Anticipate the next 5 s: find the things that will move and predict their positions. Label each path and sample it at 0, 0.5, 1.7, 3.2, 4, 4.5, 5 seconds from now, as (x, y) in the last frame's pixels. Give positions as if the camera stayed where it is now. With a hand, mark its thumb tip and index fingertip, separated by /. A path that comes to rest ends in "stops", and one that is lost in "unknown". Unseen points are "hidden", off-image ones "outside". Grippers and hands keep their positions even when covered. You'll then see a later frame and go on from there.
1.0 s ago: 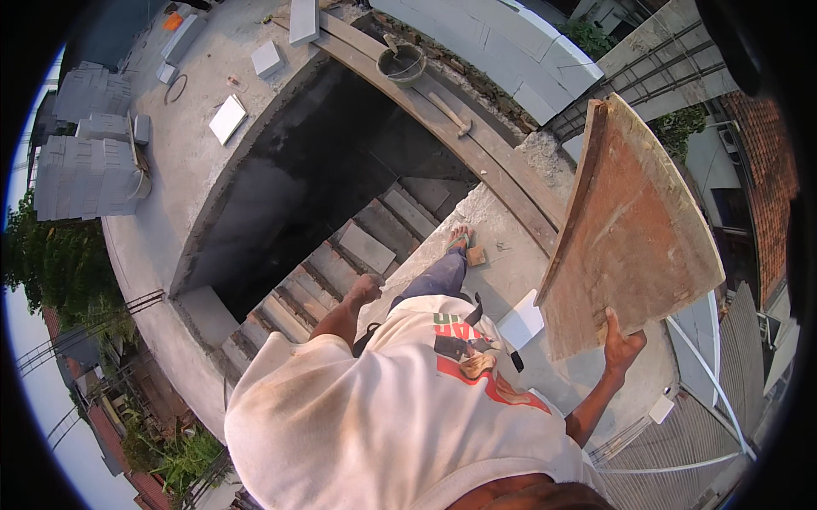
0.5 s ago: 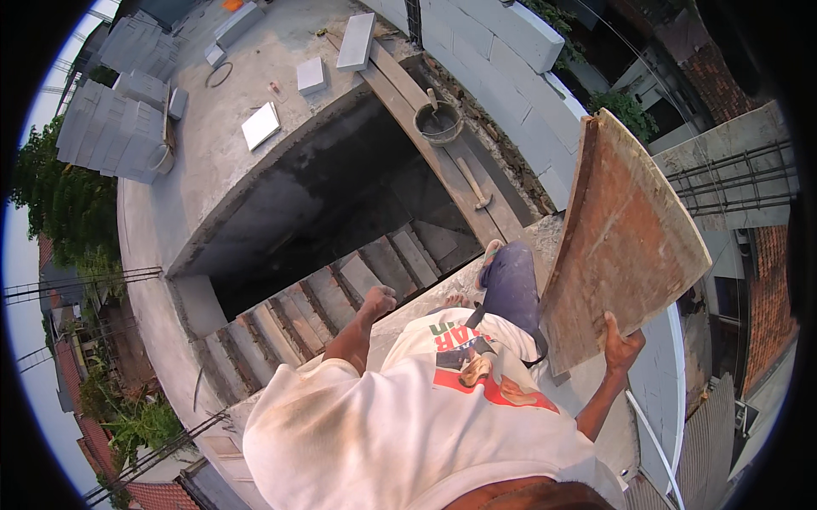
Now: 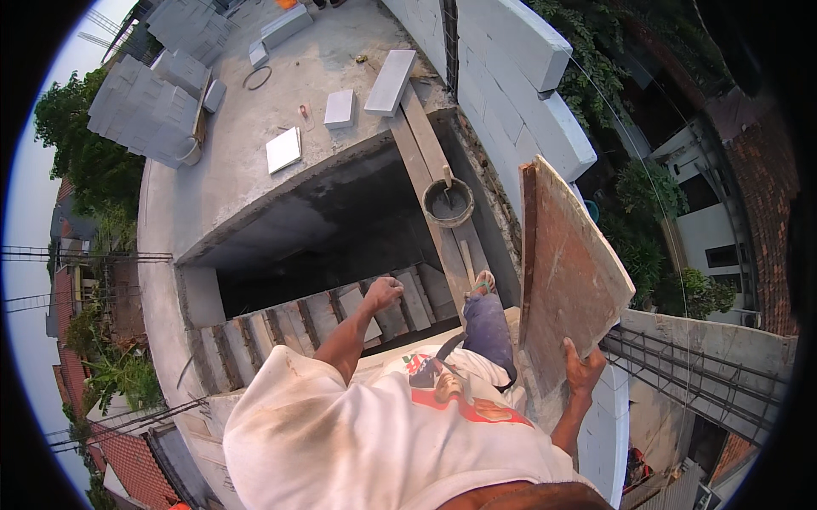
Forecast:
brown plywood formwork panel: (568, 268) (546, 172) (469, 11) (448, 2) (445, 4) (396, 15) (396, 14)
left hand: (401, 290)/(400, 287) (408, 262)/(420, 271) (377, 107)/(369, 111) outside outside outside outside
right hand: (571, 343)/(579, 334) (575, 234)/(581, 225) (479, 40)/(482, 32) (455, 30)/(470, 28) (450, 36)/(463, 34) (415, 36)/(426, 34) (420, 37)/(427, 32)

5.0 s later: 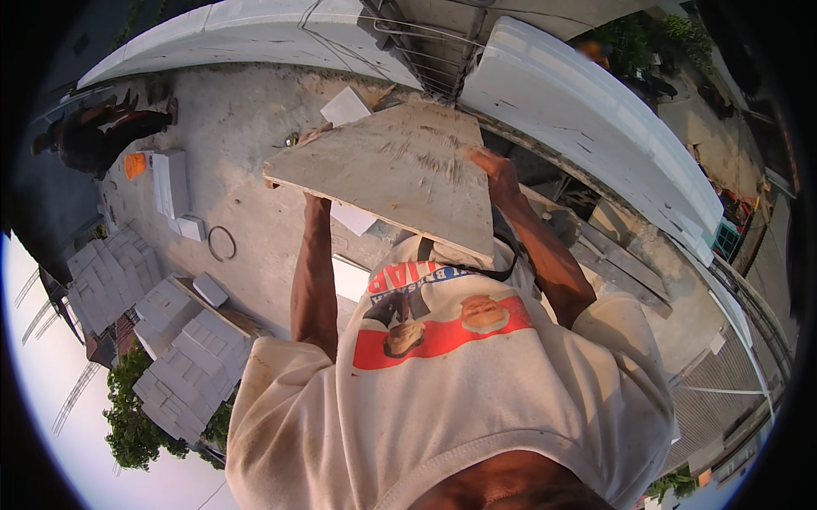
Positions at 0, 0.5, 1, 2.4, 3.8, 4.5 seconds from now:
brown plywood formwork panel: (398, 168) (398, 127) (402, 128) (407, 64) (417, 71) (415, 65)
left hand: (334, 155)/(328, 130) (344, 108)/(336, 94) (341, 95)/(336, 83) (364, 45)/(350, 45) (353, 66)/(347, 61) (356, 53)/(352, 51)
right hand: (468, 170)/(465, 151) (464, 144)/(464, 122) (478, 147)/(472, 129) (480, 103)/(486, 113) (491, 115)/(499, 108) (481, 106)/(491, 101)

